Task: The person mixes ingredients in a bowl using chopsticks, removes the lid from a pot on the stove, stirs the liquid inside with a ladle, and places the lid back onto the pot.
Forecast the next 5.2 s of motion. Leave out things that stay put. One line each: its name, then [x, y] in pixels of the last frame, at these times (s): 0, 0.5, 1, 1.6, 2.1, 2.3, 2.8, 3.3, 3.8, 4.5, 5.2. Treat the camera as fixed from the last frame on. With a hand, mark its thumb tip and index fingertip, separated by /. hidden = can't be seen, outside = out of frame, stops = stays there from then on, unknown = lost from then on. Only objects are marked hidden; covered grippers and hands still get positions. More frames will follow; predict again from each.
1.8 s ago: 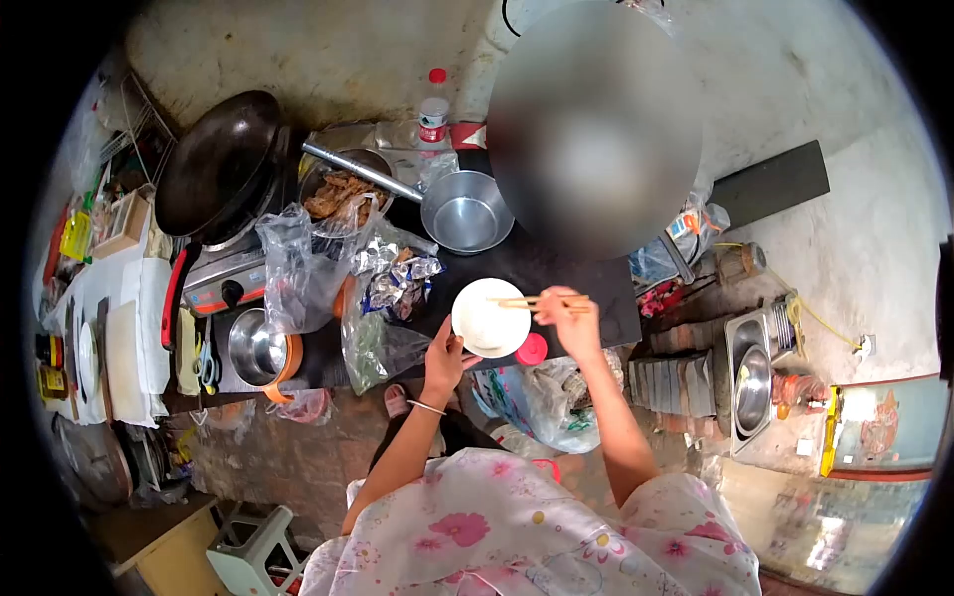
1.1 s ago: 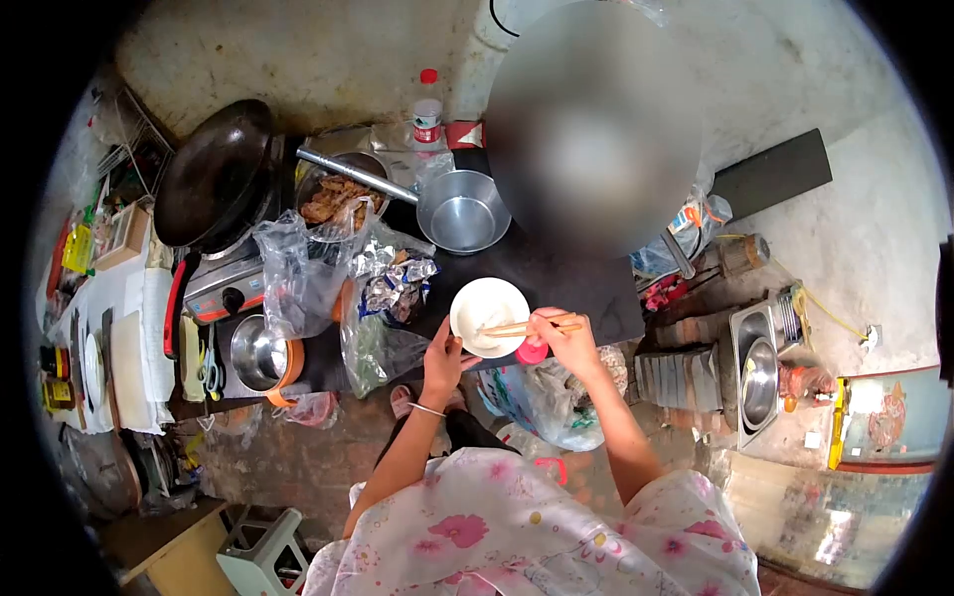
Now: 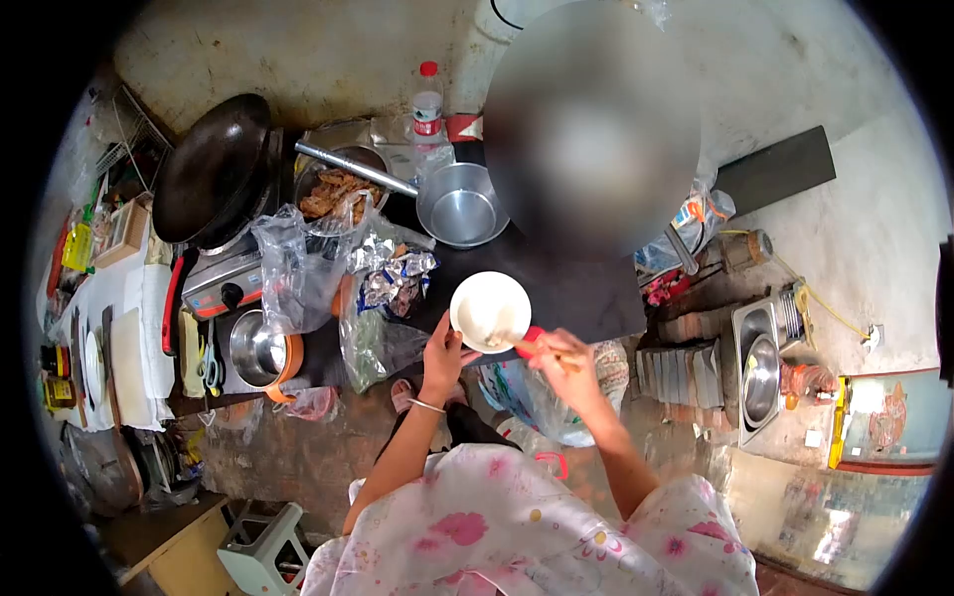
pair of wooden chopsticks: [538, 352] [533, 352] [535, 355] [530, 357] [524, 356] [535, 351] [521, 341] [515, 360] [526, 349] [518, 354] [530, 330]
right hand: [538, 343]/[535, 343] [535, 356]/[538, 355] [533, 359]/[534, 355] [533, 356]/[533, 357] [530, 352]/[526, 349] [543, 350]/[537, 349] [524, 341]/[519, 342] [516, 361]/[511, 357] [539, 348]/[531, 347] [522, 347]/[519, 347] [533, 329]/[531, 327]

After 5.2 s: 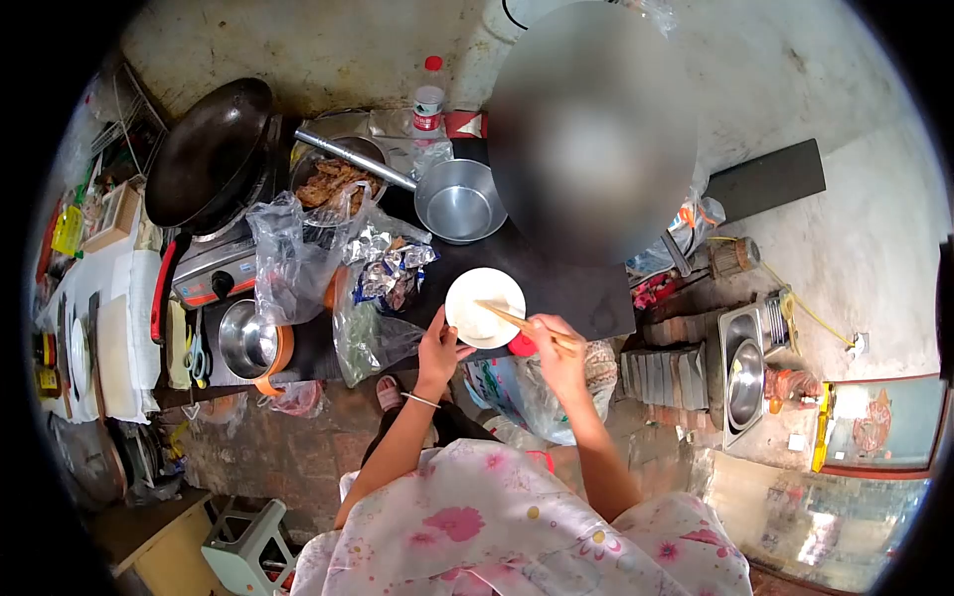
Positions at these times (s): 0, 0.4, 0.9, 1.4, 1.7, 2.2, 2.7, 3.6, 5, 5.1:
pair of wooden chopsticks: [528, 326] [511, 340] [531, 337] [529, 333] [520, 335] [513, 325] [534, 333] [530, 340] [534, 319] [530, 328]
right hand: [531, 325]/[529, 323] [515, 339]/[513, 338] [531, 327]/[526, 329] [532, 323]/[528, 322] [522, 327]/[515, 331] [520, 324]/[516, 321] [532, 331]/[525, 331] [537, 331]/[530, 332] [543, 312]/[534, 315] [538, 317]/[531, 321]

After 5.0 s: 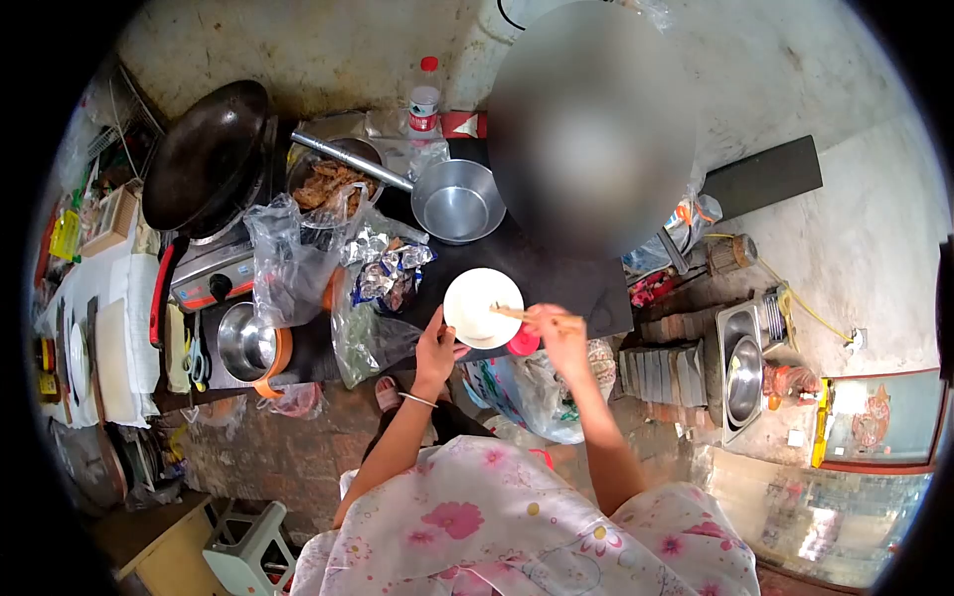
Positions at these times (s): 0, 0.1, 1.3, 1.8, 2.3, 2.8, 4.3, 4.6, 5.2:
pair of wooden chopsticks: [532, 319] [528, 327] [525, 320] [553, 307] [525, 319] [529, 304] [554, 346] [554, 347] [532, 333]
right hand: [541, 311]/[532, 314] [536, 317]/[529, 320] [533, 312]/[526, 315] [564, 295]/[553, 301] [540, 308]/[530, 312] [534, 293]/[529, 298] [552, 349]/[549, 346] [554, 345]/[552, 343] [533, 331]/[532, 329]

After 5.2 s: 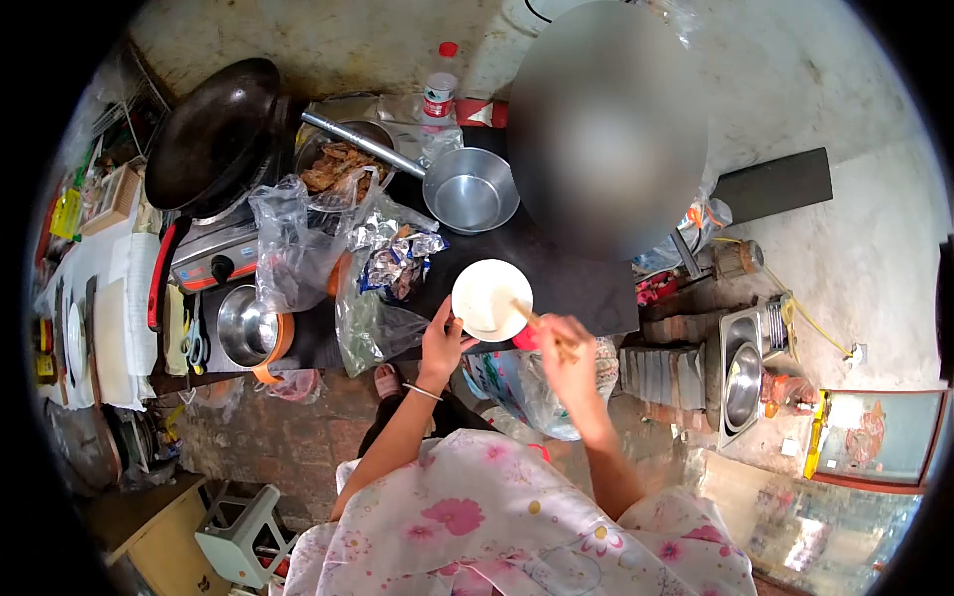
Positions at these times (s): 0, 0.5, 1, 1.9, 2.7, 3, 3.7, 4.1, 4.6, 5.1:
pair of wooden chopsticks: [543, 329] [522, 354] [563, 297] [543, 282] [548, 293] [535, 318] [487, 330] [477, 309] [472, 272] [497, 234]
right hand: [544, 328]/[542, 326] [520, 352]/[516, 347] [570, 288]/[565, 291] [542, 262]/[542, 275] [553, 282]/[547, 288] [535, 314]/[529, 313] [479, 349]/[479, 339] [461, 332]/[469, 326] [461, 275]/[469, 278] [487, 218]/[502, 235]

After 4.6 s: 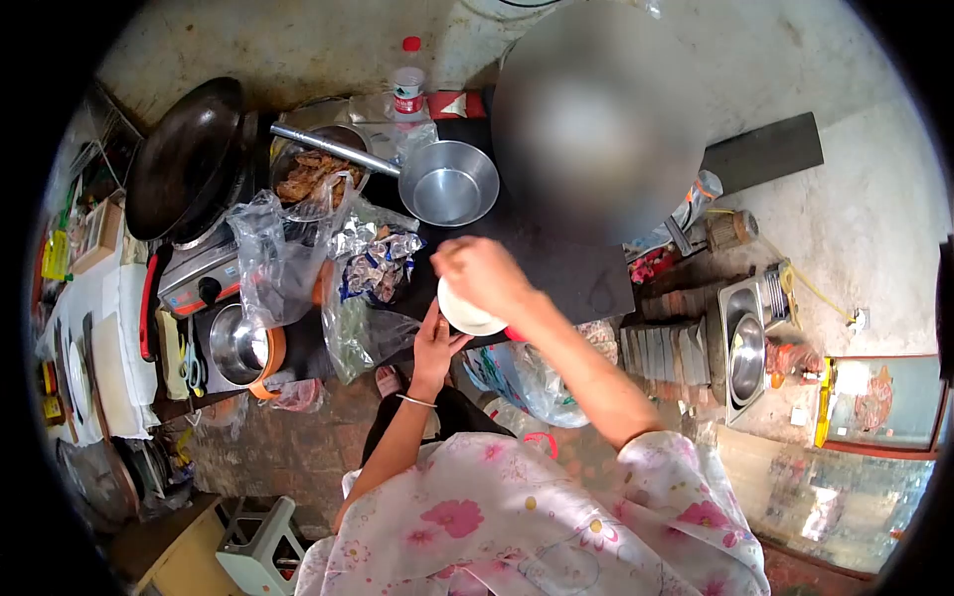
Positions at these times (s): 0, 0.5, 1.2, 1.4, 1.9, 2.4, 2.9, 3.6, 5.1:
pair of wooden chopsticks: [452, 268] [474, 227] [501, 236] [521, 276] [520, 238] [543, 277] [514, 308] [495, 317] [515, 298]
right hand: [441, 273]/[449, 275] [462, 212]/[480, 227] [497, 223]/[500, 236] [519, 256]/[519, 267] [523, 219]/[522, 240] [543, 257]/[543, 276] [509, 305]/[507, 302] [489, 320]/[486, 312] [516, 287]/[513, 296]

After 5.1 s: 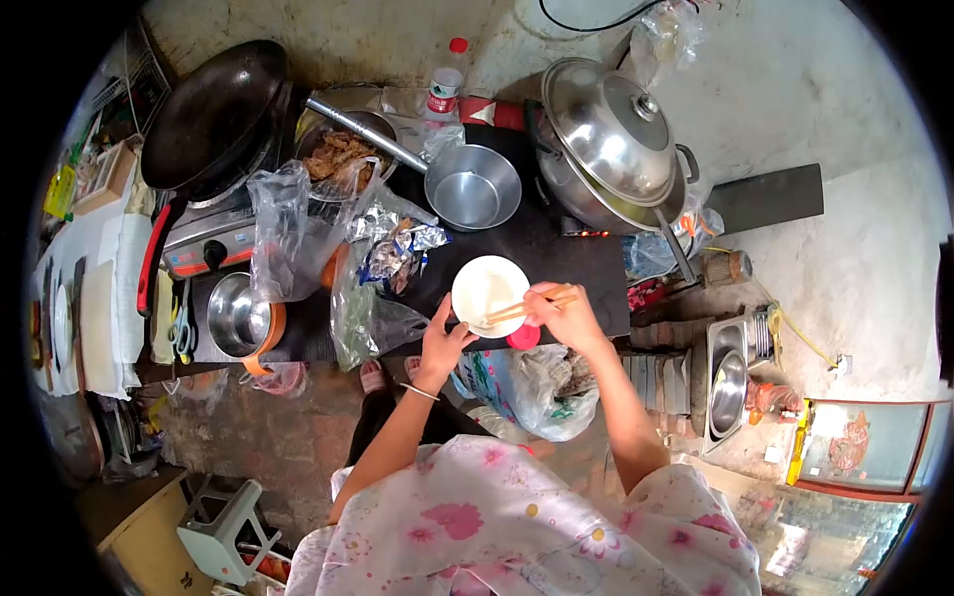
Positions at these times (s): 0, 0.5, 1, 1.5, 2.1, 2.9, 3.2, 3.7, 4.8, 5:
pair of wooden chopsticks: [529, 305] [555, 281] [534, 323] [567, 299] [536, 304] [510, 250] [500, 271] [518, 235] [557, 295] [534, 300]
right hand: [532, 295]/[527, 304] [559, 270]/[552, 273] [539, 315]/[531, 317] [577, 293]/[570, 291] [537, 304]/[532, 301] [503, 244]/[500, 249] [486, 270]/[489, 274] [520, 217]/[516, 230] [557, 283]/[551, 288] [548, 296]/[540, 294]

